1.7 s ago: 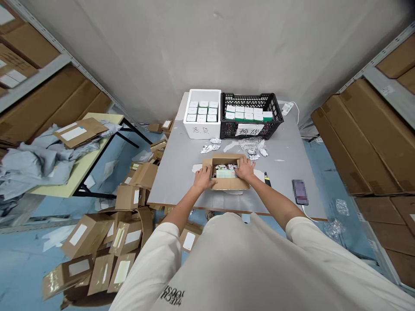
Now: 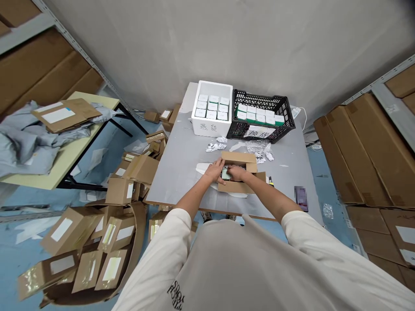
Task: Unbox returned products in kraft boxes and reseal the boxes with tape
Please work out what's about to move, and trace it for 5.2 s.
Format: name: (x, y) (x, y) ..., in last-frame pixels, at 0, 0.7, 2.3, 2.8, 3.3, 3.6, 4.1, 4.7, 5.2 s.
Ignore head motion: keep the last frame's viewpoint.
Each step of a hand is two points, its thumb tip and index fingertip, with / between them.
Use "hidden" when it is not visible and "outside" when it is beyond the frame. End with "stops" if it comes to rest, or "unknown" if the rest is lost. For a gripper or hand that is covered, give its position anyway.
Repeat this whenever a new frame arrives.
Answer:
open kraft shipping box with paper filler: (236, 173) (237, 173) (241, 174) (241, 173) (231, 165) (213, 157) (202, 157) stops
green and white product carton: (226, 174) (232, 171) (271, 190) (269, 184) stops
left hand: (225, 185)/(226, 159) (224, 185)/(226, 159) (223, 174)/(213, 163) (227, 196)/(231, 174) (216, 185)/(220, 166) (198, 178)/(201, 159) (193, 178)/(194, 159) (238, 179)/(241, 167) (265, 192)/(267, 182)
right hand: (231, 181)/(228, 177) (238, 178)/(237, 170) (269, 180)/(269, 178) (258, 184)/(254, 176) (248, 176)/(245, 167) (229, 169)/(226, 160) (218, 167)/(215, 159) (260, 180)/(258, 174) (278, 191)/(275, 187)

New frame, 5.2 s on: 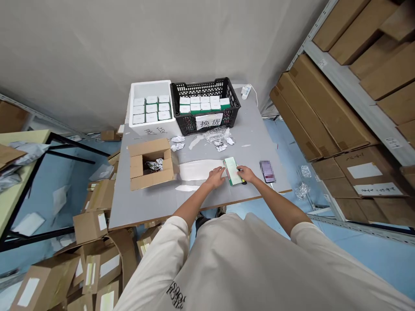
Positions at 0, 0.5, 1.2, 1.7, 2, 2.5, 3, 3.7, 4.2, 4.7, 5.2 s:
green and white product carton: (233, 170) (230, 169) (210, 165) (210, 166) (210, 166) (209, 169) (208, 169) (209, 169) (210, 167) (207, 168) (203, 169)
left hand: (224, 179)/(225, 168) (228, 178)/(225, 167) (211, 174)/(204, 160) (211, 173)/(206, 155) (210, 174)/(207, 155) (206, 175)/(201, 156) (206, 175)/(200, 156) (210, 175)/(207, 156) (209, 175)/(211, 166) (207, 176)/(206, 167) (206, 177)/(204, 159)
right hand: (238, 173)/(236, 170) (237, 175)/(237, 171) (212, 168)/(212, 155) (212, 169)/(212, 157) (213, 172)/(211, 158) (212, 169)/(210, 162) (213, 169)/(209, 162) (210, 166)/(208, 161) (218, 164)/(213, 162) (211, 169)/(211, 167) (208, 170)/(208, 163)

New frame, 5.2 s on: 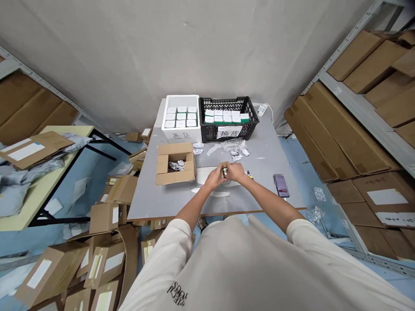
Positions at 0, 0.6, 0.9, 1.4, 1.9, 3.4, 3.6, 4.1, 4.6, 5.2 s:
light green bottle: hidden (230, 164) (229, 159) (228, 155) (230, 156) (229, 156) (229, 159) (227, 157) (230, 157) (235, 159)
left hand: (226, 181)/(225, 164) (228, 180)/(223, 160) (231, 171)/(226, 161) (230, 167)/(224, 157) (233, 166)/(227, 155) (230, 158)/(230, 156) (229, 156)/(230, 160) (233, 165)/(227, 157) (233, 166)/(230, 156) (226, 174)/(227, 164)
right hand: (228, 175)/(228, 168) (235, 156)/(238, 150) (236, 147)/(240, 140) (231, 158)/(229, 152) (232, 159)/(234, 156) (232, 156)/(236, 155) (232, 155)/(236, 156) (233, 155)/(234, 149) (231, 159)/(233, 145) (240, 156)/(243, 145)

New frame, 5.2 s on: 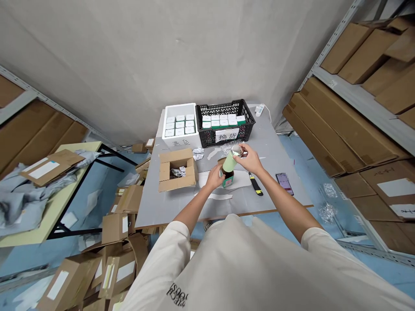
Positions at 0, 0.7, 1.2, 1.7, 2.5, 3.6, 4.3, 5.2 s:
green and white product carton: (228, 179) (227, 178) (227, 177) (226, 177) (228, 176) (228, 176) (218, 178) (236, 118)
light green bottle: (230, 161) (230, 167) (229, 170) hidden hidden hidden hidden hidden
left hand: (224, 176)/(225, 166) (220, 177)/(222, 169) (219, 178)/(220, 171) (220, 177)/(220, 170) (221, 177)/(224, 171) (224, 181)/(225, 175) (214, 185)/(217, 178) (234, 135)/(235, 124)
right hand: (234, 157)/(237, 147) (232, 169)/(231, 156) (228, 174)/(229, 166) (227, 178)/(230, 170) (236, 174)/(232, 167) (234, 180)/(231, 175) (222, 184)/(220, 178) (238, 123)/(238, 117)

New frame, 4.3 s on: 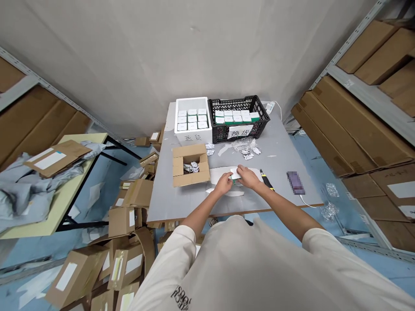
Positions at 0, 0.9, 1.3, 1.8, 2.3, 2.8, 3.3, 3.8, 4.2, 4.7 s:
green and white product carton: (235, 175) (257, 115) (260, 102) (256, 105) (252, 118) stops
left hand: (231, 181)/(234, 174) (256, 131)/(258, 120) (263, 116)/(263, 106) (260, 117)/(259, 108) (255, 120)/(255, 112) (252, 120)/(252, 115) (249, 123)/(249, 118) (230, 140)/(229, 134) (197, 161)/(196, 153) (174, 172)/(174, 168)
right hand: (239, 181)/(237, 174) (259, 119)/(260, 113) (263, 105)/(263, 99) (259, 106)/(258, 100) (252, 115)/(253, 111) (254, 115)/(254, 113) (255, 119)/(253, 117) (238, 140)/(234, 138) (218, 163)/(213, 160) (210, 179)/(203, 165)

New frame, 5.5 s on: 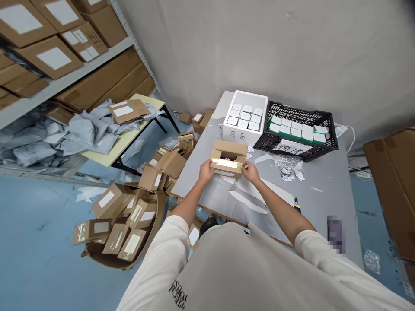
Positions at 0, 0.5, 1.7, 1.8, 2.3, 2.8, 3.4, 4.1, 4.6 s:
open kraft shipping box with paper filler: (228, 159) (212, 152) (171, 161) stops
left hand: (211, 168)/(213, 163) (190, 167)/(190, 162) (152, 180)/(154, 175) (151, 183)/(153, 178) (164, 209)/(166, 203) (152, 229)/(152, 220) (101, 250)/(103, 242) (81, 256)/(83, 249) (123, 234)/(122, 230)
right hand: (243, 169)/(243, 167) (222, 163)/(221, 160) (177, 165)/(174, 163) (178, 167)/(175, 166) (185, 187)/(180, 188) (173, 202)/(168, 204) (126, 224)/(123, 225) (107, 232)/(105, 232) (139, 213)/(138, 211)

